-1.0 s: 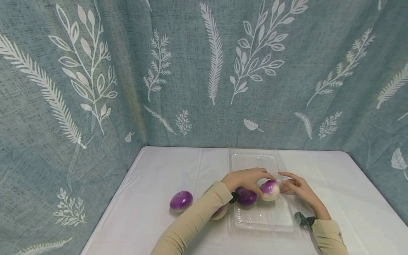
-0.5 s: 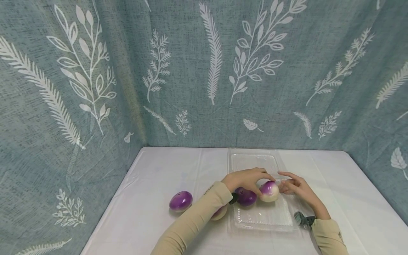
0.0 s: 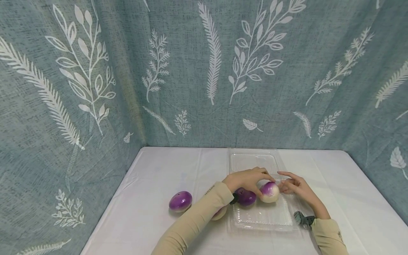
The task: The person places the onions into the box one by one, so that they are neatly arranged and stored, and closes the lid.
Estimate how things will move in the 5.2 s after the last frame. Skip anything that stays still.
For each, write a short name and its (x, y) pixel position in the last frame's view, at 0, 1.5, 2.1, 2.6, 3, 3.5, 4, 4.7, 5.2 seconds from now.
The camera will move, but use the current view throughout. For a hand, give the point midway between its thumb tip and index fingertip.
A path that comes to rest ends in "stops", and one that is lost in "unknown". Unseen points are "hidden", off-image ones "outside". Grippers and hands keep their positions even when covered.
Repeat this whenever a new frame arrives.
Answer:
purple and white onion: (269, 193) (273, 199) stops
left hand: (259, 188) (261, 190) (261, 190) (260, 189) (260, 189) (259, 188) (256, 187) (246, 183) (240, 182)

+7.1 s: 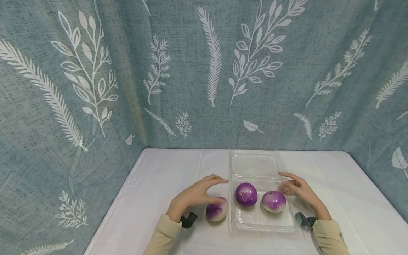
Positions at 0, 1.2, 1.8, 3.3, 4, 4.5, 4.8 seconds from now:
purple and white onion: (217, 209) (217, 209) (218, 209) (218, 205) (219, 199) (223, 195) (226, 194)
left hand: (217, 189) (215, 202) (214, 205) (214, 202) (215, 196) (218, 192) (222, 191)

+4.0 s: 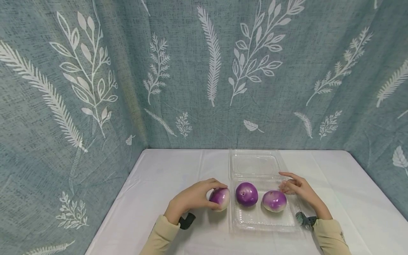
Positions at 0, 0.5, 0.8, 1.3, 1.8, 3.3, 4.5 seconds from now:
purple and white onion: (219, 199) (223, 195) (227, 193) (232, 193) (238, 195) (253, 198) (262, 202)
left hand: (216, 195) (219, 192) (222, 190) (228, 191) (234, 192) (248, 196) (256, 200)

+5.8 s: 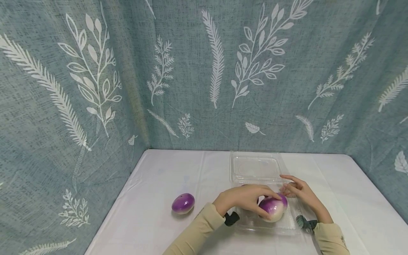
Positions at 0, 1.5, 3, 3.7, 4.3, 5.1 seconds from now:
purple and white onion: (271, 210) (277, 211) (281, 216) (283, 217) (285, 218) (286, 219)
left hand: (266, 206) (271, 206) (274, 210) stops

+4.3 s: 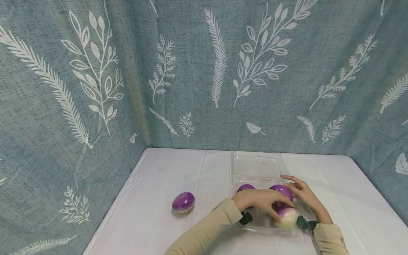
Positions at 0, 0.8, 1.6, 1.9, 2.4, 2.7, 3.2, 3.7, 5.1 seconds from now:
left hand: (277, 211) (276, 211) (275, 211) (273, 210) (269, 207) (266, 205) (263, 202) (256, 199) (228, 192)

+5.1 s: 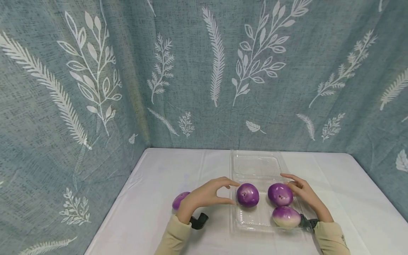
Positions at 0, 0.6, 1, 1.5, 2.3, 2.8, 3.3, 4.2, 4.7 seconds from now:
left hand: (227, 192) (220, 189) (214, 189) (206, 188) (193, 189) (188, 192) (185, 195) (182, 198) (183, 199)

